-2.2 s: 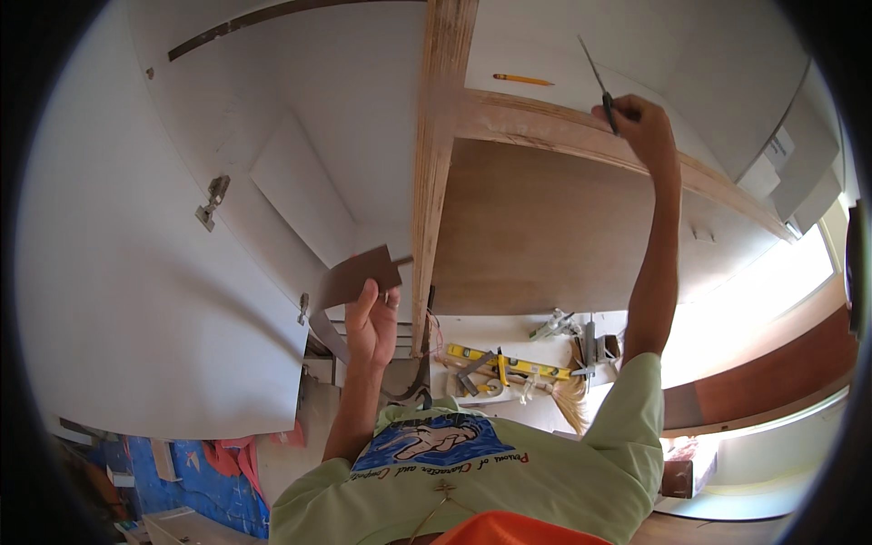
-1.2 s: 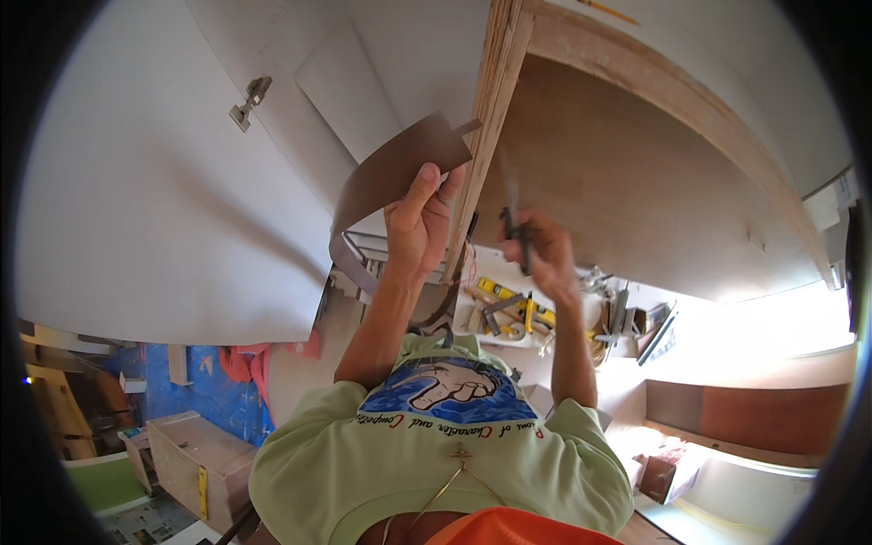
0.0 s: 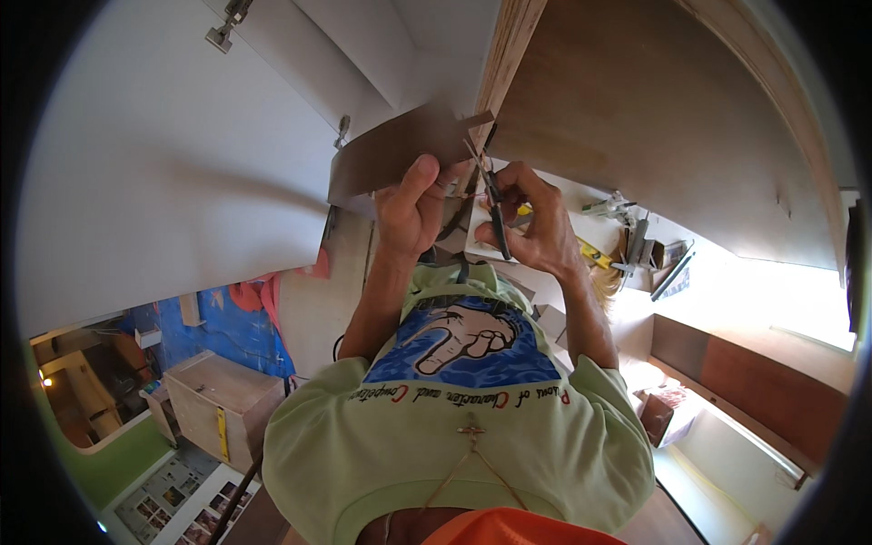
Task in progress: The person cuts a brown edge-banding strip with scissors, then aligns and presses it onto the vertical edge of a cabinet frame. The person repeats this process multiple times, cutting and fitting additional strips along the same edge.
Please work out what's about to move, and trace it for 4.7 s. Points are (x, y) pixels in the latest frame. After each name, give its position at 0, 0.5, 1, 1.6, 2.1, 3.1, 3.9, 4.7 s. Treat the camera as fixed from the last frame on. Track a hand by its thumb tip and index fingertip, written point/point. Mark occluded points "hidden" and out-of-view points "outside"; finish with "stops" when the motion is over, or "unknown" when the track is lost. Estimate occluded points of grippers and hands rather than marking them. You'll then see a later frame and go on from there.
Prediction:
black-handled scissors: (488, 188) (493, 192) (492, 186) (490, 180) (492, 184) (497, 189) (495, 194) (526, 214)
brown edge-banding strip: (381, 154) (393, 150) (393, 144) (392, 136) (395, 141) (402, 153) (399, 163) (402, 153)
left hand: (420, 164)/(426, 123) (432, 166)/(435, 125) (433, 157)/(439, 119) (429, 148)/(437, 112) (436, 154)/(441, 118) (448, 167)/(453, 137) (445, 178)/(451, 142) (442, 182)/(452, 155)
right hand: (473, 229)/(494, 193) (469, 233)/(502, 196) (476, 223)/(499, 192) (473, 217)/(498, 195) (473, 218)/(501, 196) (477, 220)/(503, 195) (474, 226)/(496, 194) (526, 254)/(535, 224)

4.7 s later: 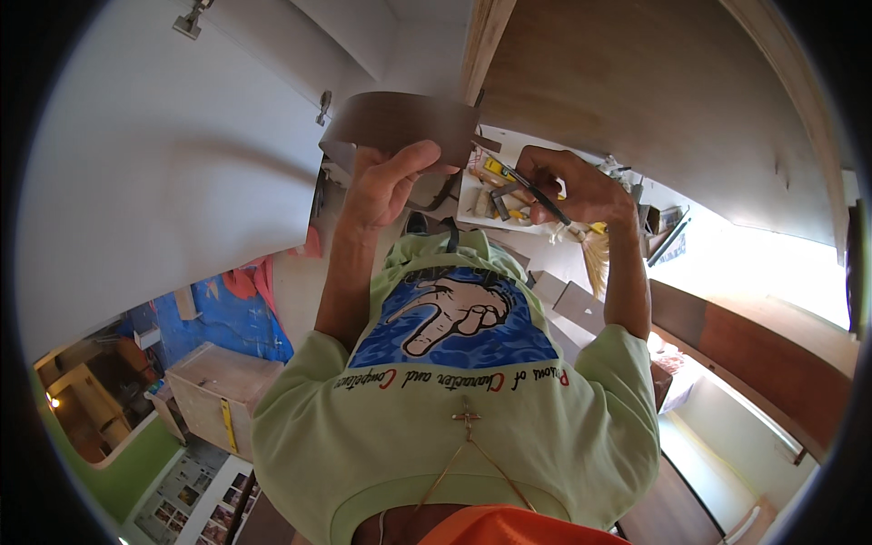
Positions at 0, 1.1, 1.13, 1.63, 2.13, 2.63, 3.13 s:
black-handled scissors: (519, 178) (511, 184) (513, 184) (542, 133) (603, 85) hidden hidden
brown edge-banding strip: (381, 120) (386, 127) (385, 126) (386, 120) (376, 114) (356, 34) outside
left hand: (426, 148)/(436, 119) (435, 160)/(444, 123) (433, 157)/(440, 121) (429, 141)/(437, 105) (429, 132)/(433, 94) (452, 8)/outside outside
right hand: (520, 221)/(528, 189) (515, 224)/(525, 203) (515, 225)/(521, 202) (487, 154)/(515, 117) (585, 84)/(604, 69) unknown

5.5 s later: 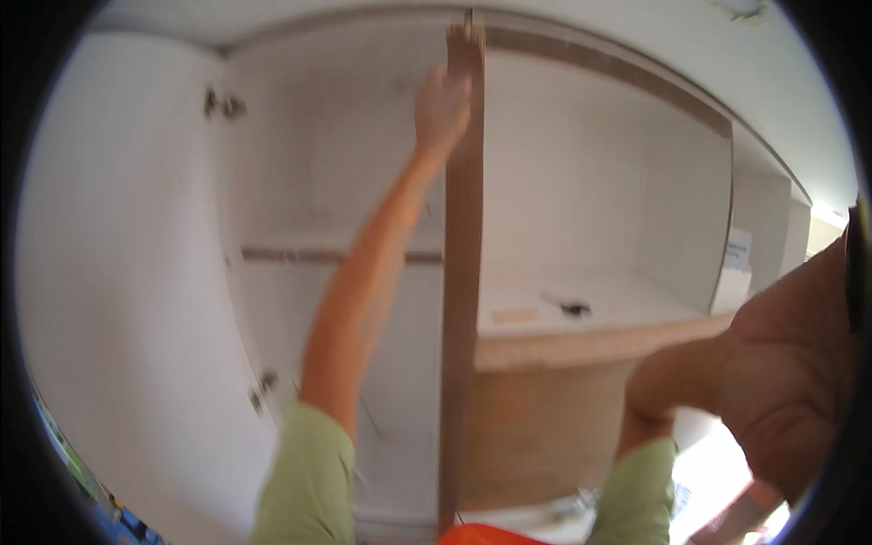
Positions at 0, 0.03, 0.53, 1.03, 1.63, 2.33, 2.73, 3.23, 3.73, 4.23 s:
brown edge-banding strip: (462, 279) (459, 274) (464, 255) (464, 290) (447, 296) (472, 292) (463, 293) (460, 291) stops
left hand: (466, 82)/(453, 82) (466, 85)/(453, 87) (467, 87)/(458, 83) (470, 66)/(454, 59) (453, 66)/(437, 60) (464, 56)/(442, 46) (485, 65)/(441, 33) (480, 61)/(438, 31) stops

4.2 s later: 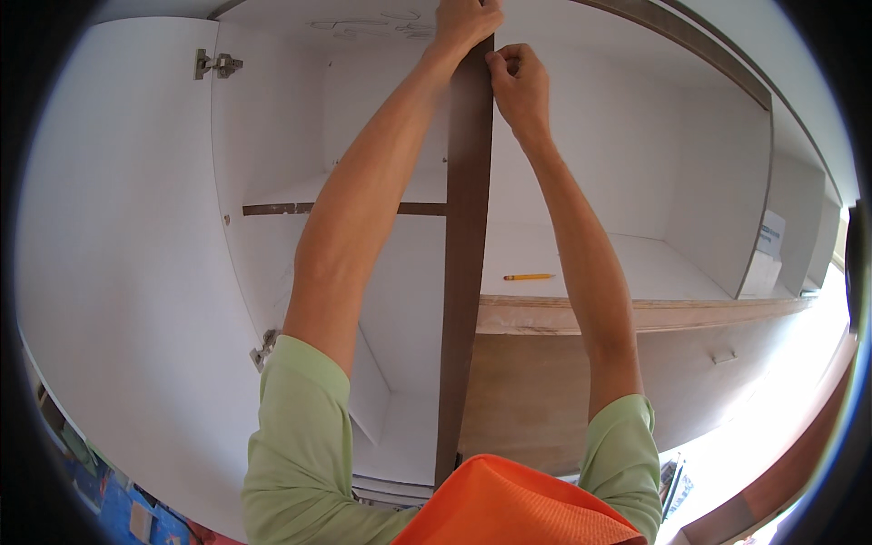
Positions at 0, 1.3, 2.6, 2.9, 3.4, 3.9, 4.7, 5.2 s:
brown edge-banding strip: (465, 245) (463, 251) (463, 255) (463, 257) (461, 259) (462, 261) (440, 301) (458, 455)
left hand: outside outside outside outside outside outside (438, 110)/(422, 87) (458, 426)/(457, 404)
right hand: (490, 55)/(498, 60) (483, 72)/(496, 67) (482, 132)/(494, 121) (480, 132)/(494, 122) (481, 132)/(495, 124) (485, 132)/(492, 134) (460, 286)/(465, 280) (479, 420)/(477, 412)

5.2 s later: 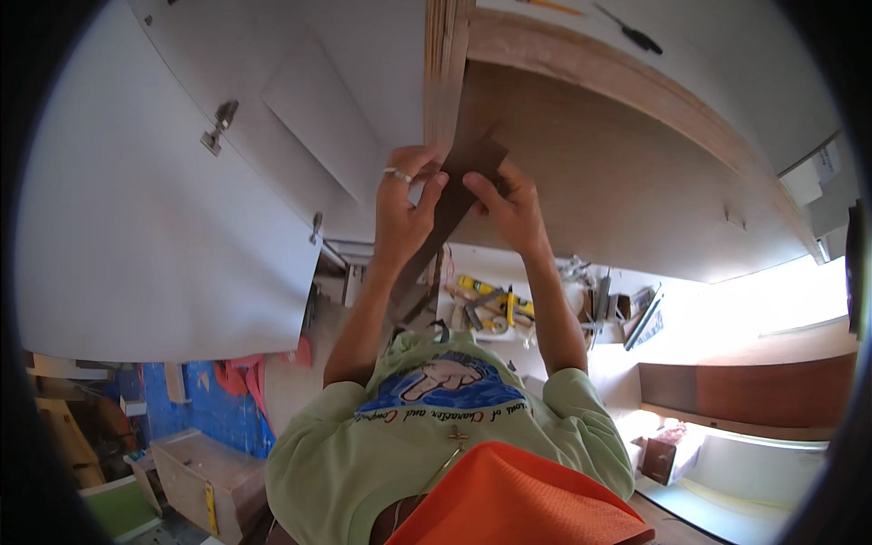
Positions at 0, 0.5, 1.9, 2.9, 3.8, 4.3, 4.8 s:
black-handled scissors: (632, 33) hidden (680, 82) (416, 308) (426, 321) (425, 321) (419, 321)
brown edge-banding strip: (439, 221) (433, 239) (336, 258) (348, 259) (362, 266) stops
left hand: (440, 183)/(441, 152) (441, 248)/(460, 224) (343, 267)/(346, 244) (357, 270)/(370, 250) (375, 279)/(385, 260) (374, 279)/(382, 257) (369, 279)/(378, 257)
right hand: (468, 176)/(466, 165) (474, 234)/(470, 232) (675, 101)/(658, 93) (422, 330)/(422, 318) (427, 334)/(433, 330) (422, 339)/(427, 334) (414, 339)/(424, 335)

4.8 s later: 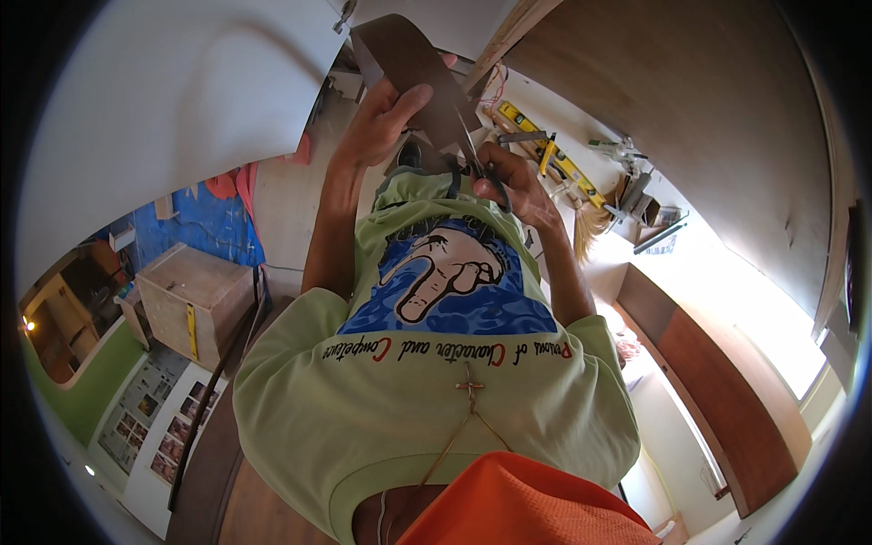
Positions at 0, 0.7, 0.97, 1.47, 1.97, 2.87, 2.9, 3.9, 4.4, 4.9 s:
black-handled scissors: (478, 158) (473, 159) (473, 160) (513, 181) (494, 175) (487, 174) stops
brown edge-banding strip: (411, 64) (408, 65) (407, 66) (423, 82) (424, 90) (426, 96) stops
left hand: (427, 87)/(445, 60) (423, 89)/(442, 63) (424, 90)/(443, 65) (424, 98)/(455, 83) (423, 108)/(451, 97) (427, 111)/(454, 105) (426, 111)/(454, 105) (422, 109)/(450, 102) (421, 114)/(449, 106) (420, 117)/(449, 108)
right hand: (474, 187)/(477, 177) (467, 189)/(474, 179) (467, 190)/(475, 180) (525, 218)/(519, 200) (503, 205)/(515, 181) (502, 204)/(512, 179) (502, 205)/(512, 179) (497, 200)/(506, 177) (494, 199)/(505, 178) (496, 208)/(513, 177)

